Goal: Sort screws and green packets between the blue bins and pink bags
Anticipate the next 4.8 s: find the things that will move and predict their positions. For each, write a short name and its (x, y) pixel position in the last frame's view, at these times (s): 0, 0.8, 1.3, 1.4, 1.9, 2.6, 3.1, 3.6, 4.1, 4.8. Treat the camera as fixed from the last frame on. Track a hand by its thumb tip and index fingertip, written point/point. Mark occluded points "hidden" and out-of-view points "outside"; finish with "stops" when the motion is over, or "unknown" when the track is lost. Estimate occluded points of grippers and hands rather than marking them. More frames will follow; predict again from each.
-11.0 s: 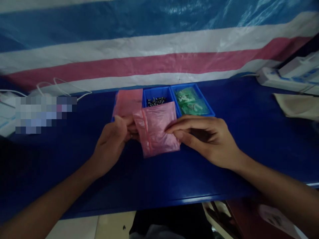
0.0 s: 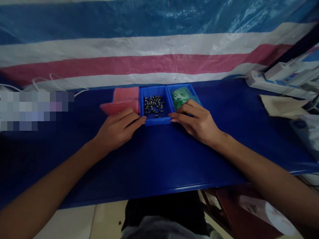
left hand: (140, 121)/(145, 118) (138, 123)/(141, 125) (139, 121)/(145, 119) (140, 121)/(144, 120) (138, 123)/(141, 121) (137, 121)/(149, 118) (138, 122)/(148, 121) (138, 123)/(146, 122) (138, 122)/(148, 120) (113, 109)/(116, 100)
right hand: (171, 119)/(166, 118) (167, 121)/(167, 118) (165, 121)/(166, 120) (165, 120)/(167, 120) (164, 118)/(168, 120) (168, 119)/(165, 116) stops

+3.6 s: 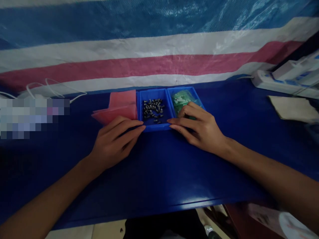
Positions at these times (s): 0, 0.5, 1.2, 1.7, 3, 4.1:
stack of pink bags: (123, 99) (123, 99) (123, 99) (123, 99) (119, 119) (121, 108)
left hand: (138, 131)/(146, 130) (138, 130)/(148, 128) (108, 118)/(111, 108) (121, 119)/(104, 94) (137, 133)/(105, 90) (125, 118)/(76, 79)
right hand: (171, 126)/(167, 124) (171, 127)/(167, 123) (171, 127)/(167, 122) (125, 113)/(119, 109) (111, 111)/(119, 112) (104, 94)/(112, 85)

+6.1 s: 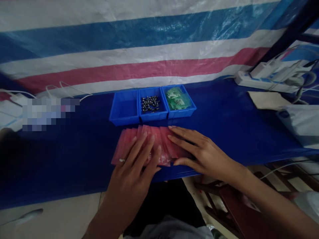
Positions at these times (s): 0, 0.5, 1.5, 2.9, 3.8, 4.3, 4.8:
stack of pink bags: (151, 145) (151, 141) (154, 137) (151, 140) (156, 136) (157, 136) (150, 136)
left hand: (156, 162)/(161, 147) (166, 157)/(170, 144) (166, 150)/(166, 137) (128, 136)/(124, 128) (125, 142)/(114, 129) (120, 140)/(114, 130) (143, 151)/(151, 134)
right hand: (173, 161)/(165, 137) (183, 152)/(174, 139) (189, 147)/(178, 138) (147, 158)/(136, 135) (134, 161)/(125, 144) (133, 157)/(129, 140) (191, 145)/(181, 136)

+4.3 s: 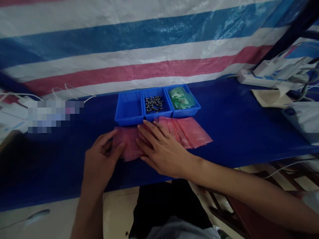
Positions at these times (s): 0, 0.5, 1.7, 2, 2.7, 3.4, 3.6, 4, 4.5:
stack of pink bags: (162, 135) (156, 135) stops
left hand: (126, 139)/(119, 130) (149, 150)/(157, 133) (174, 147)/(172, 134) (178, 144)/(182, 132) (182, 144)/(177, 136) (182, 144)/(177, 134) (181, 143)/(180, 134) (179, 144)/(176, 130) (166, 148)/(164, 132)
right hand: (139, 156)/(134, 139) (197, 143)/(186, 134) (193, 147)/(184, 126) (201, 141)/(193, 127) (202, 141)/(191, 135) (200, 139)/(193, 133) (199, 144)/(188, 135) (198, 141)/(188, 134) (187, 145)/(178, 135)

